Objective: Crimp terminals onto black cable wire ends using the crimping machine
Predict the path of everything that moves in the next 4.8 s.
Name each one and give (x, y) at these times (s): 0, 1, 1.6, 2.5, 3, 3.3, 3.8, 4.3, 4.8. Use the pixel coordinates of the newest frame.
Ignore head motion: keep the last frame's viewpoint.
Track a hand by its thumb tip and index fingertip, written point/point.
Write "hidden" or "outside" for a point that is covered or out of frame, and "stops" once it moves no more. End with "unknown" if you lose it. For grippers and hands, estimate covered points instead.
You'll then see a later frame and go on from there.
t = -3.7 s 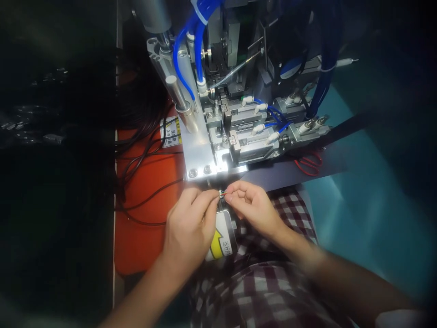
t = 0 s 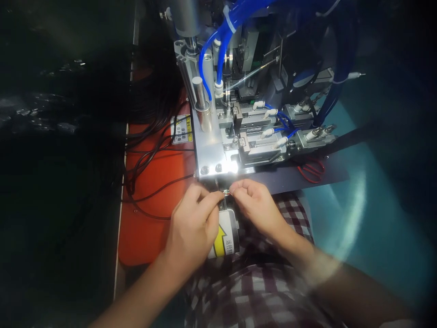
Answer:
right hand: (231, 191)/(231, 194) (230, 188)/(236, 193) (229, 185)/(233, 196) (236, 181)/(234, 198) (231, 185)/(234, 198) (233, 183)/(235, 199) (236, 185)/(239, 198) (229, 189)/(232, 194) (230, 188)/(231, 194)

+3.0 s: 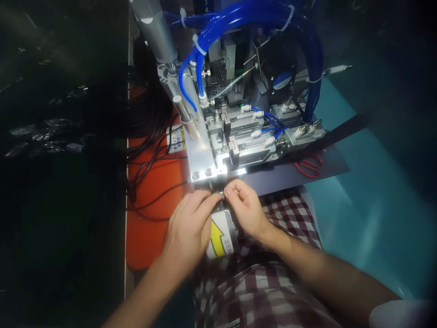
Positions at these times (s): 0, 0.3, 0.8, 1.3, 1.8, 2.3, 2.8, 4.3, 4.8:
black cable with stripped wire ends: (158, 220) (160, 220) (157, 222) (158, 221) (157, 221) (158, 221) (158, 221) (149, 219) (152, 211)
left hand: (207, 208)/(222, 197) (209, 207)/(221, 196) (207, 208)/(221, 197) (207, 209)/(221, 196) (204, 208)/(216, 197) (207, 209)/(219, 198) (204, 211)/(219, 199) (190, 206)/(200, 206) (181, 212)/(190, 209)

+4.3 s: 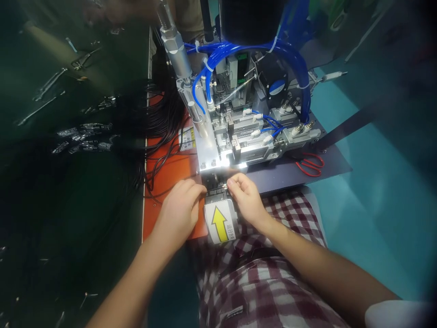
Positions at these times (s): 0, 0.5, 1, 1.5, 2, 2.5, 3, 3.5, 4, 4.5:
black cable with stripped wire ends: (164, 202) (166, 197) (172, 195) (173, 196) (168, 179) (168, 179) (168, 179) (168, 179) hidden hidden
black cable with stripped wire ends: hidden hidden hidden hidden hidden hidden (141, 232) (192, 204) (179, 230) (190, 231)
bundle of black cables: hidden hidden hidden (21, 168) (21, 168) (21, 168) (21, 168) (21, 168) (21, 168) (76, 160)
left hand: (197, 193)/(206, 195) (190, 198)/(198, 197) (189, 202)/(197, 192) (186, 214)/(196, 193) (177, 182)/(193, 171) (165, 193)/(175, 177) (130, 223)/(135, 214) (192, 221)/(205, 220) (146, 190)/(130, 182) (145, 192)/(142, 173)
right hand: (228, 179)/(234, 191) (227, 181)/(234, 191) (228, 181)/(234, 191) (228, 180)/(233, 191) (268, 213)/(267, 222) unknown

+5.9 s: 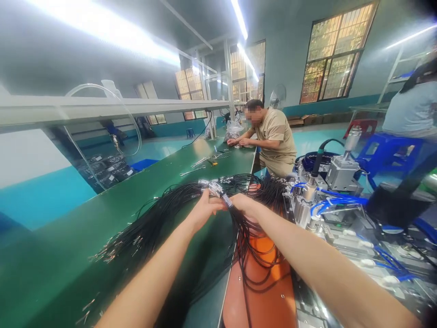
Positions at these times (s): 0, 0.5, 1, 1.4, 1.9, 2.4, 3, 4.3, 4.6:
bundle of black cables: (227, 200) (223, 201) (227, 203) (232, 207) (224, 207) (227, 205) hidden (223, 223) (224, 219)
clear plastic wrap strip: (225, 197) (220, 197) (227, 201) (236, 207) (221, 204) (215, 222) (232, 208) hidden hidden
left hand: (227, 203)/(221, 191) (220, 194)/(219, 194) (230, 207)/(231, 201) (227, 198)/(222, 203) (228, 212)/(228, 209) (230, 201)/(226, 209) (228, 222)/(228, 210) unknown
right hand: (219, 199)/(219, 198) (222, 209)/(218, 200) (223, 193)/(221, 192) (224, 206)/(222, 197) (224, 205)/(221, 203) (221, 216)/(223, 197) unknown

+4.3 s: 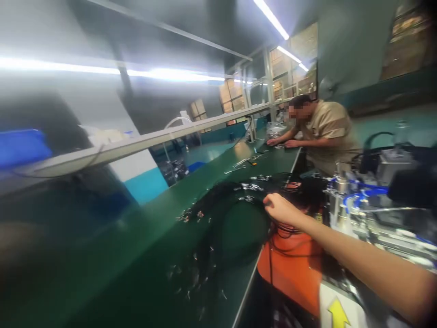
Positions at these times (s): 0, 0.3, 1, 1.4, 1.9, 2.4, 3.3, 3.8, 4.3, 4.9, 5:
black cable with stripped wire ends: hidden hidden hidden hidden hidden (261, 241) (306, 258) (280, 251) (296, 252) (304, 247) (301, 248)
bundle of black cables: (259, 202) (262, 202) (247, 192) (248, 197) stops
right hand: (267, 206)/(264, 203) (272, 206)/(273, 203) (280, 182)/(277, 179) (271, 201)/(271, 193) (277, 206)/(274, 190) (256, 248)/(262, 256) (321, 309)/(319, 309) (351, 305)/(350, 318) (368, 299)/(369, 305) (375, 300)/(377, 306) (369, 296)/(370, 301)

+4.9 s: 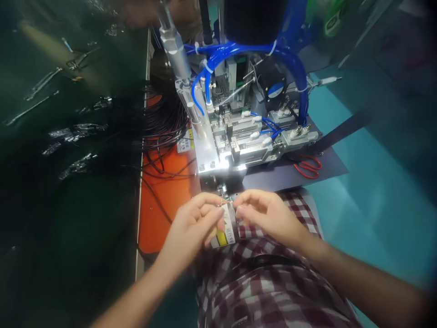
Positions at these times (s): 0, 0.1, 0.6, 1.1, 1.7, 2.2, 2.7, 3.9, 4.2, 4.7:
left hand: (227, 207)/(227, 207) (223, 210)/(223, 206) (222, 213)/(225, 203) (220, 211)/(220, 218) (222, 210)/(221, 217) (222, 212)/(222, 218) (223, 213)/(222, 220) (228, 225)/(225, 232) (227, 223)/(225, 230) (224, 204)/(223, 212)
right hand: (233, 209)/(234, 210) (229, 210)/(230, 211) (222, 211)/(228, 220) (222, 218)/(225, 226) (225, 214)/(228, 213) (226, 216)/(229, 217) (222, 223)/(230, 216) (226, 229)/(231, 225) (226, 221)/(230, 223) (227, 199)/(231, 205)

